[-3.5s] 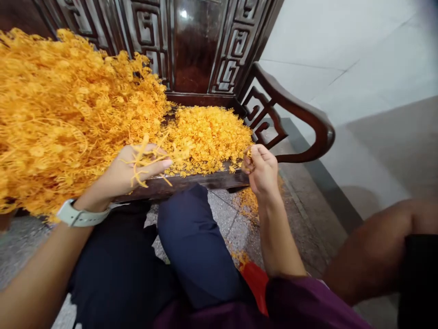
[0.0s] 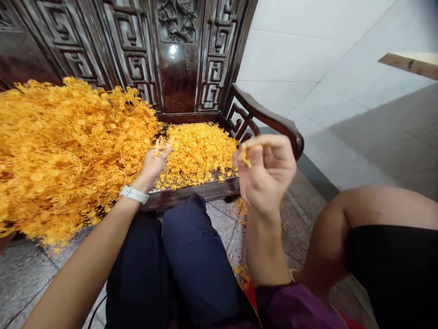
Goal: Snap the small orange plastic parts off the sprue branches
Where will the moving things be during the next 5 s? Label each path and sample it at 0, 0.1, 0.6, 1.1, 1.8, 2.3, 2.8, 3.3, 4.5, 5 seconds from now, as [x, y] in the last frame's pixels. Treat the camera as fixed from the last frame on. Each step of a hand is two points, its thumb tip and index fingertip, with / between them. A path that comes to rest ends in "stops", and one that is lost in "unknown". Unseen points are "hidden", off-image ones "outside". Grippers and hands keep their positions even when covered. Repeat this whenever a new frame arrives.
orange plastic sprue branch: [160, 147] [161, 148] [175, 136] [172, 144] [153, 131] [154, 143] [153, 133] [170, 142] [269, 154] hidden
small orange plastic flower part: [245, 155] [233, 118] hidden hidden hidden hidden hidden hidden hidden hidden
left hand: [174, 139]/[171, 150] [167, 133]/[172, 145] [169, 119]/[176, 129] [170, 135]/[169, 141] [146, 120]/[148, 132] [154, 129]/[154, 135] [143, 128]/[146, 133] [184, 135]/[183, 141] unknown
right hand: [249, 141]/[243, 145] [230, 121]/[223, 117] [208, 131]/[191, 142] [180, 148]/[182, 155] [198, 140]/[204, 125] [173, 143]/[176, 146] [184, 158]/[178, 150] [204, 136]/[203, 137] [347, 189]/[341, 189] [242, 210]/[246, 209]

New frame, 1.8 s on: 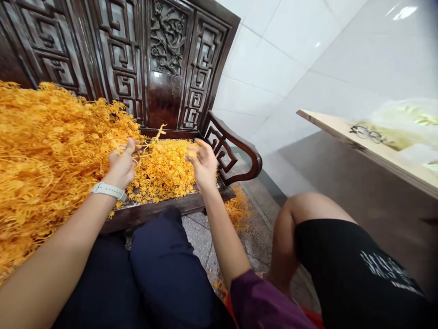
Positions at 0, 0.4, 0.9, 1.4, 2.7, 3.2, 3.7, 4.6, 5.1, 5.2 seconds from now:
orange plastic sprue branch: [142, 146] [141, 157] [140, 148] [161, 157] [240, 170] hidden hidden hidden hidden hidden
orange plastic sprue branch: hidden hidden hidden hidden hidden hidden hidden [27, 172] [34, 131] [28, 109]
left hand: [137, 136]/[136, 146] [143, 144]/[142, 150] [130, 142]/[133, 147] [175, 152]/[171, 156] unknown
right hand: [185, 156]/[191, 145] [163, 159]/[164, 161] [175, 171]/[169, 165] [191, 154]/[189, 154] [291, 196]/[288, 196] [220, 222]/[223, 221] [189, 209]/[187, 208] [23, 172]/[43, 168] [34, 138]/[57, 137] [46, 123]/[70, 130]

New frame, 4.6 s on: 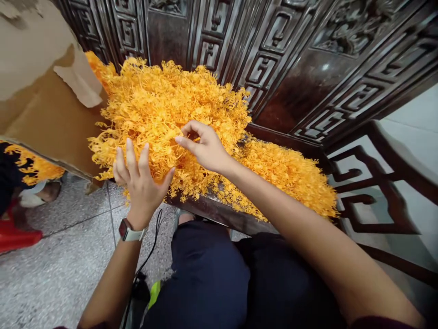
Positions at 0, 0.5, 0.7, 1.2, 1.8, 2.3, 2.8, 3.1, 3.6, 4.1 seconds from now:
orange plastic sprue branch: [177, 137] [213, 103] [219, 77] [289, 49] [430, 37] outside hidden [414, 201] [325, 210] [304, 224]
left hand: [180, 169]/[147, 141] [183, 144]/[158, 119] [181, 147]/[163, 125] [175, 149]/[155, 132] [171, 146]/[159, 134] unknown
right hand: [175, 136]/[186, 137] [213, 111]/[221, 114] [228, 96]/[232, 108] [314, 50]/[305, 74] [412, 42]/[358, 97] unknown

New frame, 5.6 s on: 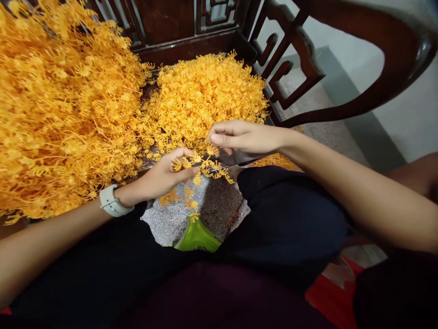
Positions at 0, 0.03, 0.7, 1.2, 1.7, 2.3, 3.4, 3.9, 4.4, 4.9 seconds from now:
orange plastic sprue branch: [195, 171] [195, 172] [178, 177] [161, 209] [170, 234] [190, 207] [180, 186] [184, 201] [184, 198] [187, 195]
small orange plastic flower part: hidden hidden hidden [245, 92] [310, 46] hidden hidden hidden hidden hidden
left hand: [201, 172]/[196, 163] [202, 173]/[198, 163] [195, 153]/[177, 157] [192, 154]/[161, 180] [204, 191]/[183, 207] [207, 190]/[189, 201] [206, 147]/[176, 176] [211, 173]/[195, 183] [203, 174]/[186, 185] [216, 176]/[190, 185]
right hand: [207, 146]/[213, 154] [206, 148]/[211, 154] [205, 103]/[218, 109] [232, 79]/[243, 87] [302, 18]/[293, 48] [216, 108]/[212, 103] [220, 108]/[223, 107] [243, 80]/[251, 82] [207, 112]/[208, 107] [188, 169]/[198, 166]

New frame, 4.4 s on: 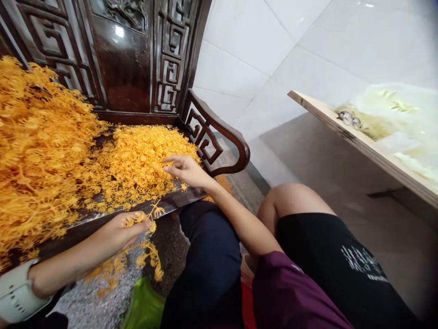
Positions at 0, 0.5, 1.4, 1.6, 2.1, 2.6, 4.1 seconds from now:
orange plastic sprue branch: [137, 245] [141, 240] [147, 255] [142, 254] [143, 261] [140, 253] [146, 263]
left hand: [157, 217]/[139, 231] [168, 216]/[144, 230] [166, 195]/[167, 212] [161, 190]/[164, 207] [170, 208]/[167, 224] [168, 209]/[153, 225] [170, 213]/[169, 234]
right hand: [161, 168]/[162, 163] [144, 213]/[153, 210] [152, 167]/[160, 167] [151, 165]/[158, 166] [167, 142]/[171, 146] [160, 152]/[160, 157] [172, 151]/[176, 150]

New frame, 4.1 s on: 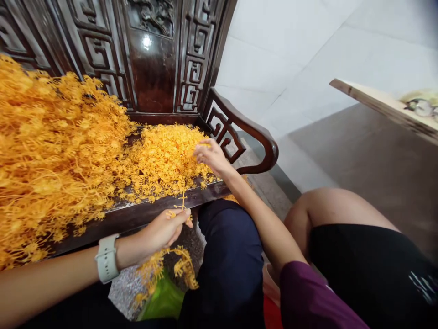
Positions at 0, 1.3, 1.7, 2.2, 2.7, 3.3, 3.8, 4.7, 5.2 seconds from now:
orange plastic sprue branch: [170, 249] [175, 235] [181, 255] [174, 235] [181, 216] [184, 188] [178, 190] [174, 199] [190, 183]
left hand: [192, 206]/[191, 225] [177, 182]/[178, 200] [197, 204]/[195, 223] [193, 203]/[188, 209] [192, 187]/[187, 187] [188, 167]/[181, 174] [182, 167]/[175, 173] [147, 146]/[145, 142] [180, 176]/[179, 169]
right hand: [194, 146]/[198, 146] [182, 172]/[191, 175] [193, 169]/[198, 170] [200, 146]/[199, 147] [185, 189]/[182, 183] [188, 168]/[192, 168] [180, 184]/[190, 178] [177, 187]/[188, 189] [182, 174]/[193, 178]

